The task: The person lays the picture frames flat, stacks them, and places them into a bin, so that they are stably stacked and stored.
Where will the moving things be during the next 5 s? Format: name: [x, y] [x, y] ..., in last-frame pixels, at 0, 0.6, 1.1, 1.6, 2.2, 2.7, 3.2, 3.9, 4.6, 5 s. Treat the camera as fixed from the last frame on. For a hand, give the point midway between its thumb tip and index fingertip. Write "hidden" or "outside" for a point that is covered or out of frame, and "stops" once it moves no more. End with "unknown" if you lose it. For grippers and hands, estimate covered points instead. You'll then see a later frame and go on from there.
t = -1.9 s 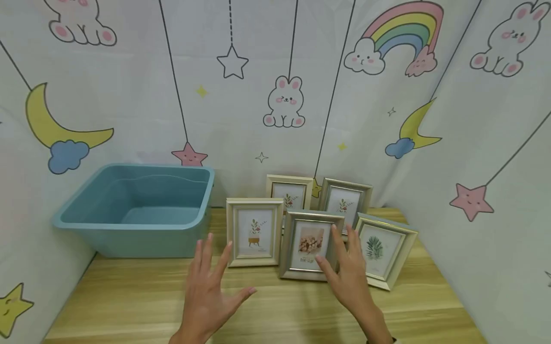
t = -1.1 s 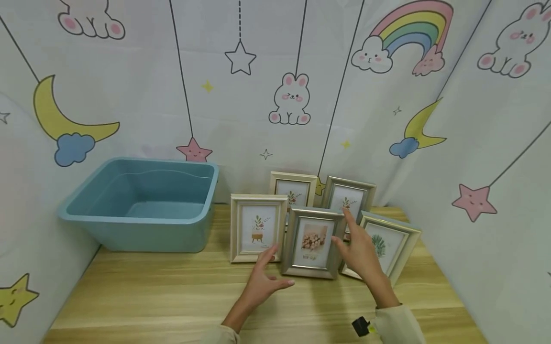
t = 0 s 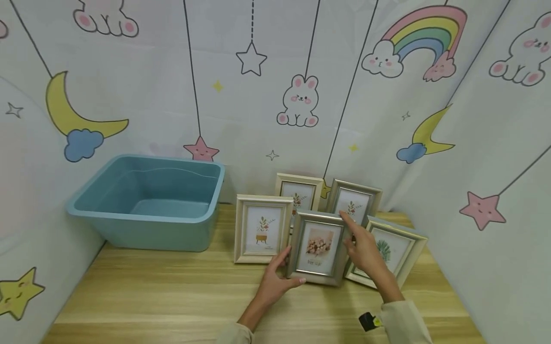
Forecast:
silver picture frame with pink flower print: [318, 248] [322, 248] [326, 240] [323, 237] [317, 241] [307, 245] [301, 258] [303, 266] [296, 267] [296, 270]
left hand: [293, 260] [288, 259] [260, 250] [268, 252] [271, 258] [259, 256] [254, 261] [255, 267] [252, 262] [259, 255]
right hand: [336, 224] [345, 228] [354, 224] [355, 229] [349, 240] [345, 241] [336, 243] [331, 253] [323, 265] [319, 272]

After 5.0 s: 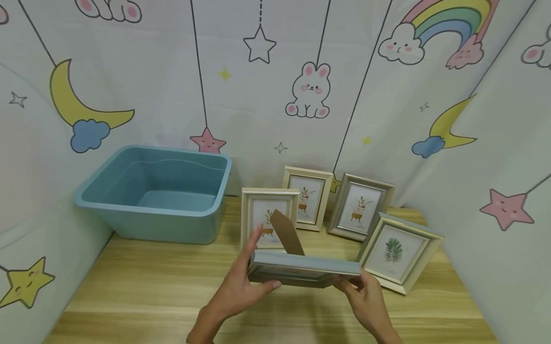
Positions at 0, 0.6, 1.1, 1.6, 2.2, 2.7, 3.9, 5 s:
silver picture frame with pink flower print: [303, 269] [306, 278] [304, 280] [302, 273] [307, 268] [300, 268] [287, 283] [277, 299]
left hand: [265, 252] [270, 254] [269, 260] [262, 260] [258, 268] [252, 252] [244, 250] [236, 282]
right hand: [328, 270] [331, 273] [333, 274] [332, 272] [337, 272] [332, 267] [326, 272] [310, 285]

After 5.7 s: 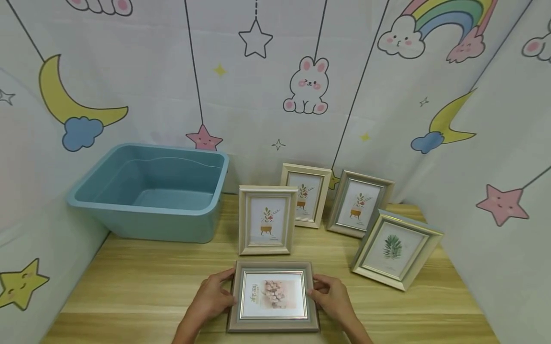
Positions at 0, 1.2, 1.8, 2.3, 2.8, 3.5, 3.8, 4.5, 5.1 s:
pale gold picture frame with green leaf print: [395, 249] [395, 249] [395, 249] [395, 249] [395, 249] [395, 251] [393, 249] [371, 242] [340, 242]
left hand: [230, 283] [234, 276] [284, 265] [327, 254] [345, 249] [357, 259] [357, 257] [337, 247] [305, 244]
right hand: [305, 284] [322, 271] [394, 247] [437, 241] [428, 237] [420, 238] [419, 237] [399, 233] [370, 232]

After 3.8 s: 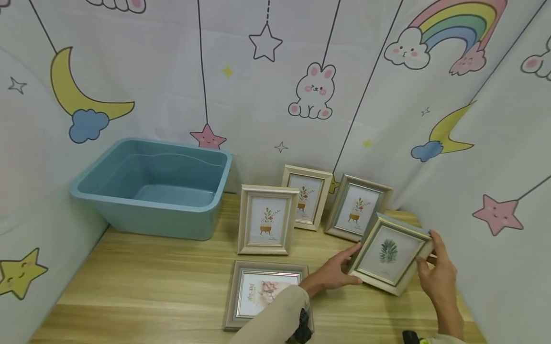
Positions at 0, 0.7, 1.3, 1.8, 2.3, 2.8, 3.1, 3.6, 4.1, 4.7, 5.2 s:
pale gold picture frame with green leaf print: [391, 253] [370, 246] [340, 244] [327, 242] [328, 244] [327, 245] [325, 248] [316, 251] [312, 263] [313, 272] [310, 274]
left hand: [355, 259] [336, 249] [305, 245] [280, 240] [272, 250] [278, 260] [277, 261] [268, 259] [265, 264] [267, 273] [261, 272]
right hand: [416, 242] [397, 237] [369, 236] [358, 238] [360, 243] [360, 248] [358, 252] [353, 256] [347, 262] [341, 250] [340, 257]

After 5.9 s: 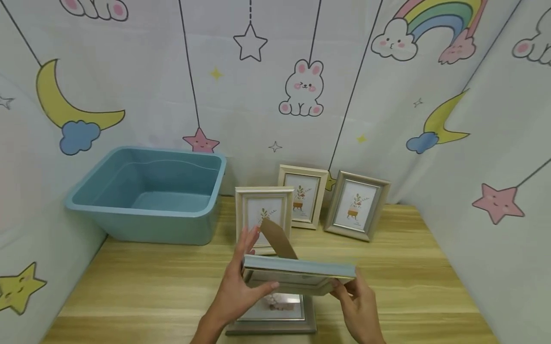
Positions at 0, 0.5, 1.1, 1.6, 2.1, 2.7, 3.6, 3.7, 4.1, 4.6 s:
pale gold picture frame with green leaf print: [296, 274] [297, 278] [296, 282] [298, 282] [300, 278] [296, 269] [285, 279] [285, 278] [286, 282] [283, 287]
left hand: [259, 253] [262, 256] [258, 266] [247, 271] [246, 278] [243, 263] [239, 250] [239, 250] [241, 255] [237, 271]
right hand: [328, 270] [328, 277] [331, 281] [333, 280] [336, 278] [335, 264] [326, 268] [325, 271] [324, 274] [319, 278]

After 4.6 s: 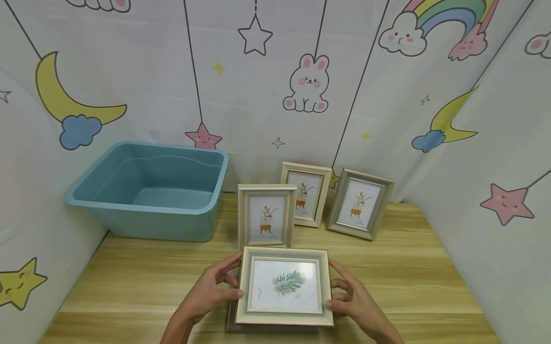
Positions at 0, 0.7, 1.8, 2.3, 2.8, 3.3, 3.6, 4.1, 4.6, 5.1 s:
pale gold picture frame with green leaf print: [285, 286] [277, 287] [274, 290] stops
cream picture frame with potted plant print: [266, 219] [266, 219] [266, 219] [266, 219] [266, 219] [266, 219] [267, 218] [271, 214] [277, 203] [279, 202]
left hand: [239, 269] [234, 276] [233, 279] [231, 264] [237, 231] [239, 222] [239, 223] [243, 221] [243, 225] [236, 230]
right hand: [321, 277] [309, 278] [306, 281] [310, 274] [306, 223] [287, 195] [284, 196] [290, 194] [300, 187] [309, 190]

